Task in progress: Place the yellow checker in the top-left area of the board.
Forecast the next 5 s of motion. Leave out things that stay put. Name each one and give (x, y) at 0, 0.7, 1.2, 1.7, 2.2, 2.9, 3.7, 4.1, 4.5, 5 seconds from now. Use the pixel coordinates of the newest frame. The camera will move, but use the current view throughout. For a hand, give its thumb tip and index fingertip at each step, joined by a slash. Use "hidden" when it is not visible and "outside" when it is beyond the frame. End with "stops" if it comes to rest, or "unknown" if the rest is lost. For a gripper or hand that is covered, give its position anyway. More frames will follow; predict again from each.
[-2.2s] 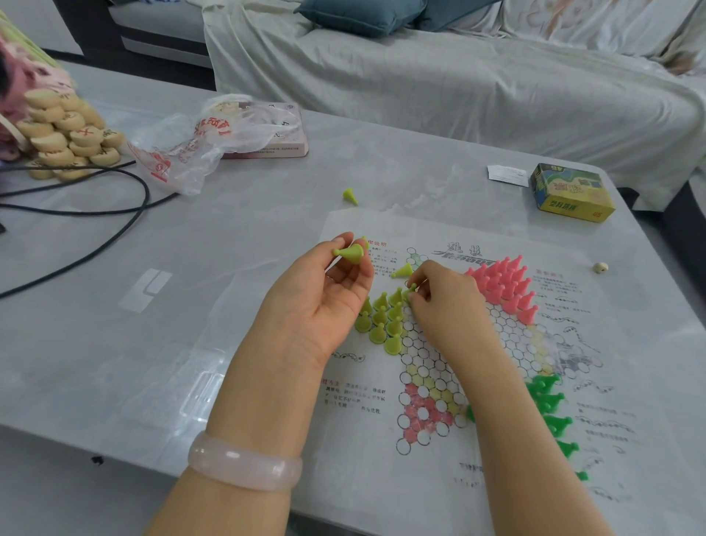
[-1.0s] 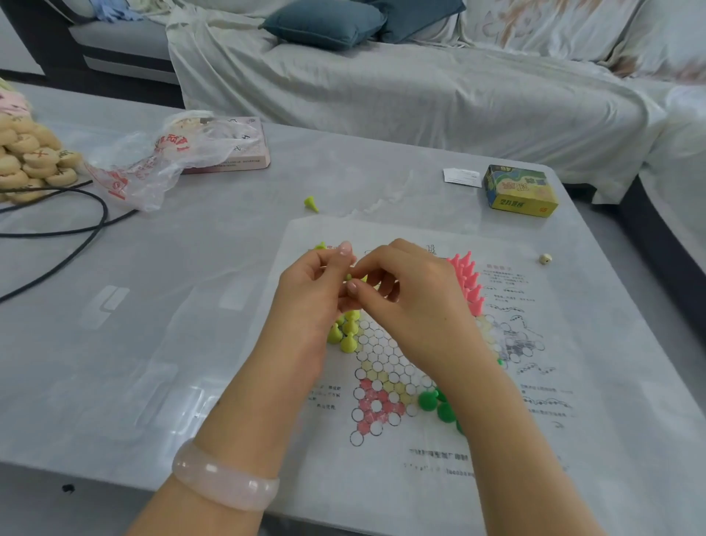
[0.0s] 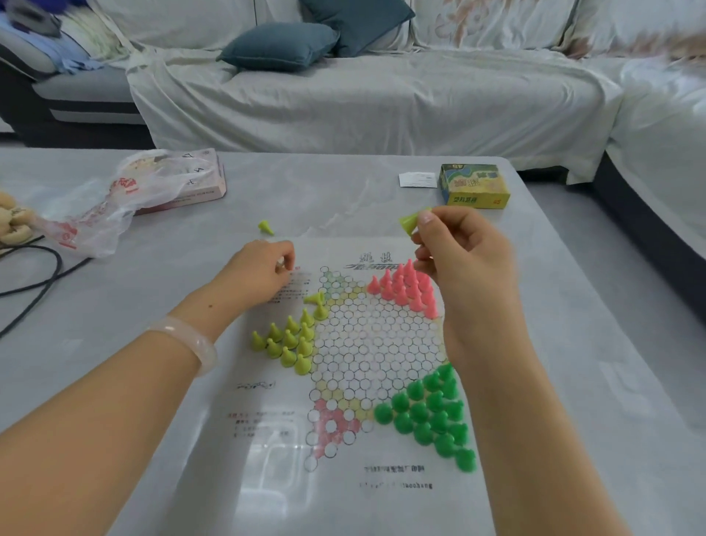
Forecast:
yellow cone checker: (410, 222) (382, 239) (342, 293) (324, 325) stops
yellow cone checker: (280, 266) (252, 286) (222, 308) hidden hidden hidden (240, 321) (236, 315) (234, 315) (257, 302)
yellow cone checker: (314, 298) (310, 261) (233, 281) (213, 279) (207, 280) (250, 296) (323, 336) (320, 341) stops
left hand: (281, 265)/(291, 267) (314, 257)/(310, 261) (239, 277)/(243, 283) (213, 276)/(220, 274) (207, 277)/(212, 273) (250, 286)/(256, 299) (244, 307)/(250, 285) (240, 298)/(240, 283) (239, 299)/(239, 284) (256, 289)/(260, 288)
right hand: (421, 213)/(415, 215) (391, 227)/(385, 233) (347, 280)/(343, 282) (326, 310)/(323, 310) (323, 311)/(321, 311) (284, 306)/(279, 293) (326, 324)/(322, 324) (319, 328)/(319, 329) (317, 330)/(319, 332) (312, 300)/(307, 304)

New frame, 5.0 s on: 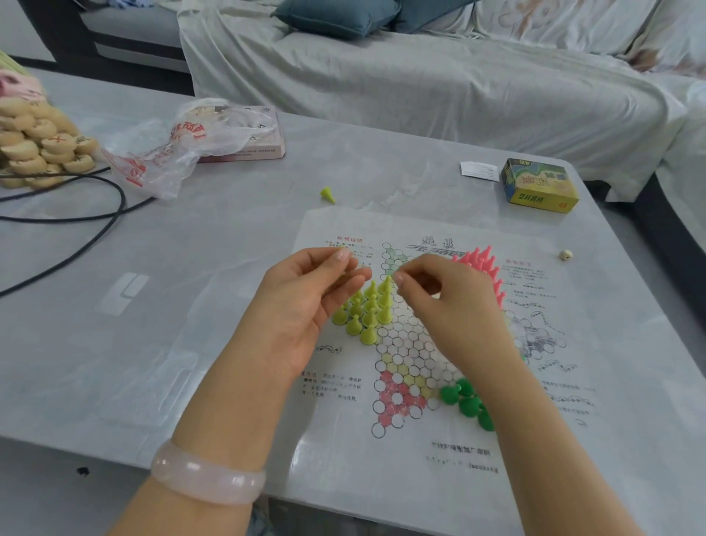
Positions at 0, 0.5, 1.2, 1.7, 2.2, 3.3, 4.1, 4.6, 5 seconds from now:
yellow cone checker: (345, 266) (374, 255) (461, 224) (414, 266) (398, 329) (384, 329) stops
yellow cone checker: (328, 195) (328, 195) (330, 199) (352, 211) (332, 266) (350, 282) (391, 304) (386, 348) (383, 347)
left hand: (348, 253)/(353, 253) (376, 258)/(392, 243) (320, 196)/(332, 189) (353, 218)/(361, 209) (334, 268)/(343, 260) (354, 283)/(357, 277) (392, 301)/(364, 302) (328, 254)/(330, 268) (326, 253)/(331, 269)
right hand: (397, 273)/(389, 277) (382, 260)/(377, 252) (467, 217)/(462, 217) (420, 263)/(414, 257) (402, 323)/(397, 321) (390, 313)/(387, 309) (390, 303)/(380, 292) (388, 336)/(387, 334) (384, 334)/(382, 331)

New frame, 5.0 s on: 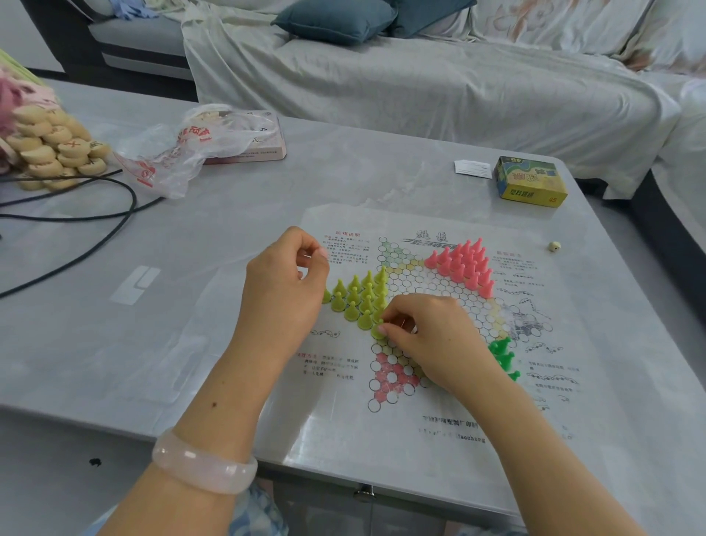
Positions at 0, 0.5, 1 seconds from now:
left hand: (323, 242)/(328, 256) (330, 246)/(337, 253) (370, 241)/(375, 221)
right hand: (379, 318)/(377, 317) (448, 271)/(440, 270) (557, 241)/(549, 230)

